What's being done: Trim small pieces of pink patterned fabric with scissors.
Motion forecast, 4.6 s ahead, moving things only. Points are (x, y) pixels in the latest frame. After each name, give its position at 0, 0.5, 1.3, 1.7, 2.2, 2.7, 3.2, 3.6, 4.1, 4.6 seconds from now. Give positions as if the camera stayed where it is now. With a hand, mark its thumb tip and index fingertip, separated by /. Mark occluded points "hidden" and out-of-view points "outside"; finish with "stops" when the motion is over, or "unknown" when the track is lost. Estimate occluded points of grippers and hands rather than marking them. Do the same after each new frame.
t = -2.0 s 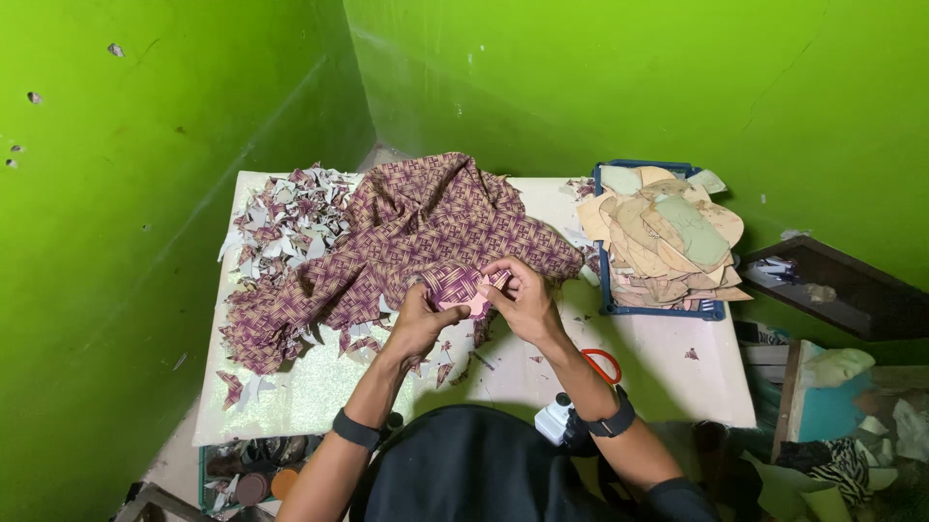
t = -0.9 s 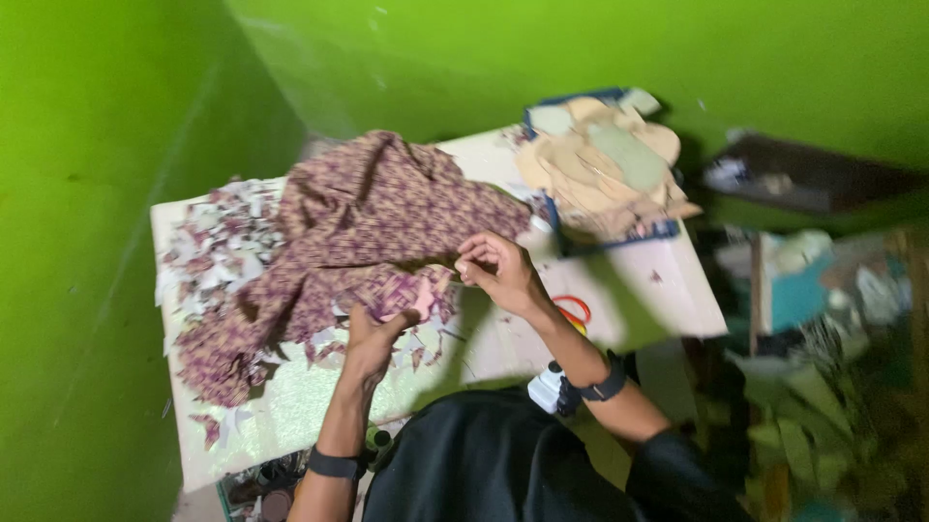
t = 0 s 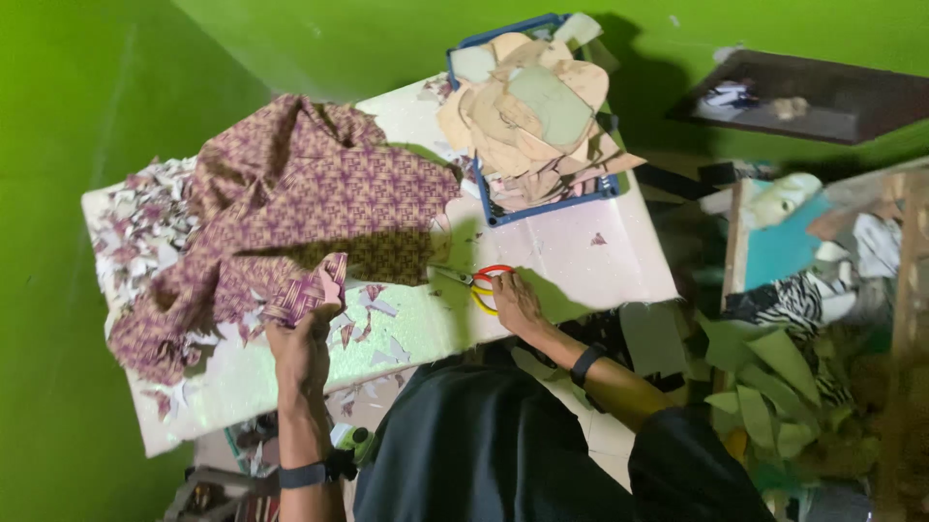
scissors with red and yellow handles: (476, 283) (478, 286) (428, 288) (332, 325) (286, 309) (275, 308) (303, 303) stops
large pink-purple patterned fabric: (290, 215) (311, 211) (233, 224) (190, 235) (164, 234) (161, 232) (167, 229) (171, 233) (176, 232) (180, 232)
small pink scalloped template: (331, 284) (332, 290) (300, 273) (244, 272) (235, 270) (238, 273) (245, 271) (241, 272) (261, 285) (263, 287)
left hand: (328, 311)/(324, 307) (328, 312)/(325, 306) (287, 293)/(261, 270) (237, 294)/(219, 275) (229, 288)/(221, 272) (232, 292)/(225, 276) (242, 291)/(231, 283) (235, 293)/(225, 280) (252, 308)/(242, 287) (255, 308)/(242, 288)
right hand: (504, 297)/(499, 284) (497, 303)/(493, 276) (416, 324)/(436, 304) (330, 368)/(350, 337) (269, 355)/(314, 324) (279, 362)/(305, 326) (300, 343)/(335, 325) (297, 344)/(341, 332) (320, 346)/(338, 332) (304, 348)/(338, 334)

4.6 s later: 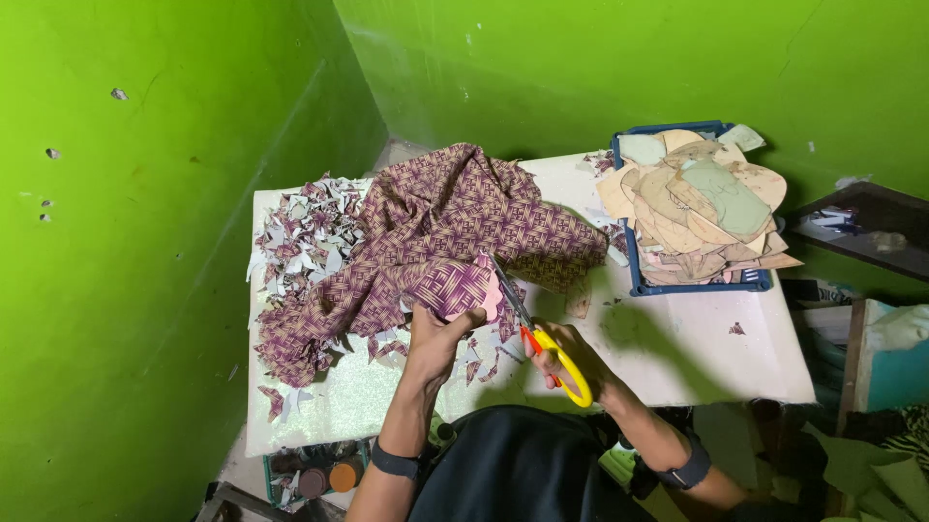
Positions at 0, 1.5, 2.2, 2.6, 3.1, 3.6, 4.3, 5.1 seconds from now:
scissors with red and yellow handles: (527, 322) (534, 345) (535, 339) (549, 351) (554, 364) (558, 371) (562, 375) (554, 372)
large pink-purple patterned fabric: (436, 235) (434, 242) (433, 241) (432, 244) (418, 258) (415, 260) stops
small pink scalloped template: (492, 296) (471, 311) (478, 315) (470, 329) (468, 358) (473, 384) stops
left hand: (481, 313)/(471, 293) (455, 323)/(447, 291) (462, 327)/(450, 292) (450, 332)/(448, 296) (449, 361)/(466, 324) (450, 375)/(463, 348) (444, 386)/(454, 355) (448, 383)/(460, 353)
right hand: (542, 355)/(531, 353) (563, 371)/(537, 373) (577, 353)/(546, 372) (566, 372)/(562, 377) (580, 397)/(572, 387) (578, 400)/(581, 380) (595, 414)/(594, 379) (593, 417)/(587, 370)

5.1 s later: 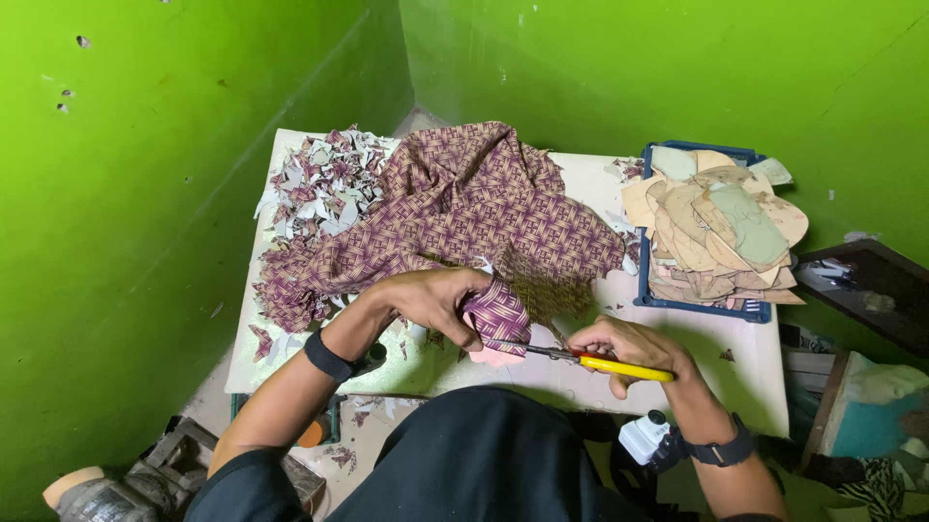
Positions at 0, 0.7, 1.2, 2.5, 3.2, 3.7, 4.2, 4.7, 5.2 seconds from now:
scissors with red and yellow handles: (570, 355) (568, 356) (568, 353) (562, 342) (555, 341) (555, 348) (592, 307) (710, 282) (859, 282)
large pink-purple patterned fabric: (453, 220) (454, 221) (454, 222) (446, 225) (446, 224) (454, 218) (473, 237) stops
small pink scalloped template: (495, 357) (503, 360) (510, 357) (531, 329) (539, 326) (549, 331) (573, 337) (636, 278) (763, 305)
left hand: (469, 346)/(485, 320) (477, 355)/(490, 323) (479, 349)/(493, 319) (505, 337)/(520, 298) (519, 333)/(527, 287) (530, 337)/(543, 296) (561, 335)/(584, 285) (635, 294)/(628, 222) (786, 325)/(769, 247)
right hand: (606, 404)/(601, 360) (615, 402)/(591, 366) (597, 402)/(590, 361) (564, 362)/(570, 359) (554, 347)/(566, 358) (559, 369)/(565, 366) (605, 331)/(592, 332) (688, 323)/(687, 309) (775, 307)/(791, 287)

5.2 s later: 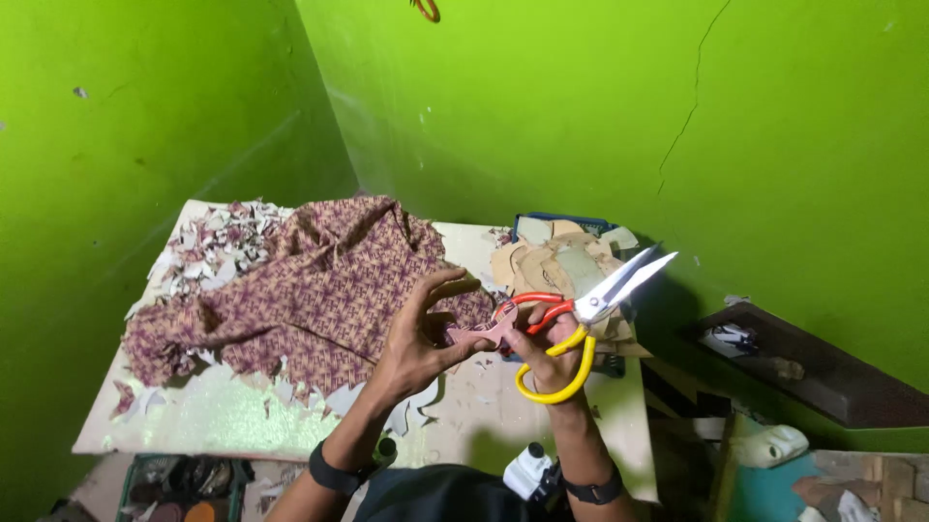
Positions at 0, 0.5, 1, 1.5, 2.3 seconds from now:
scissors with red and yellow handles: (578, 312) (592, 314) (586, 309) (572, 307) (594, 326)
small pink scalloped template: (483, 332) (509, 353) (515, 339) (501, 328) (508, 342)
left hand: (484, 346)/(461, 274) (482, 319)/(504, 327) (502, 353)/(502, 330) (497, 341)/(493, 333) (504, 348)/(503, 341)
right hand: (511, 337)/(529, 319) (531, 345)/(550, 323) (527, 343)/(547, 322) (518, 337)/(537, 319) (526, 344)/(551, 329)

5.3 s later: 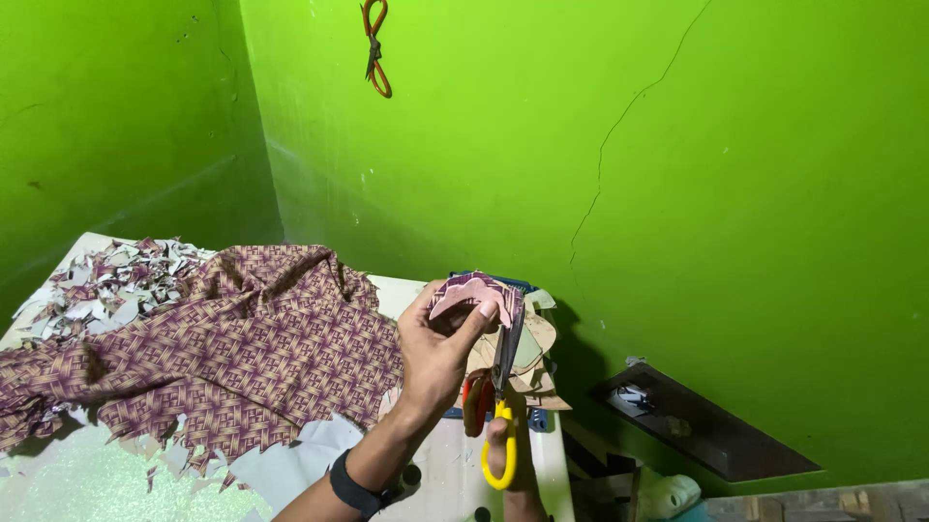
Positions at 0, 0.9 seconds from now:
right hand: outside/(482, 491) (494, 425)/(501, 395)

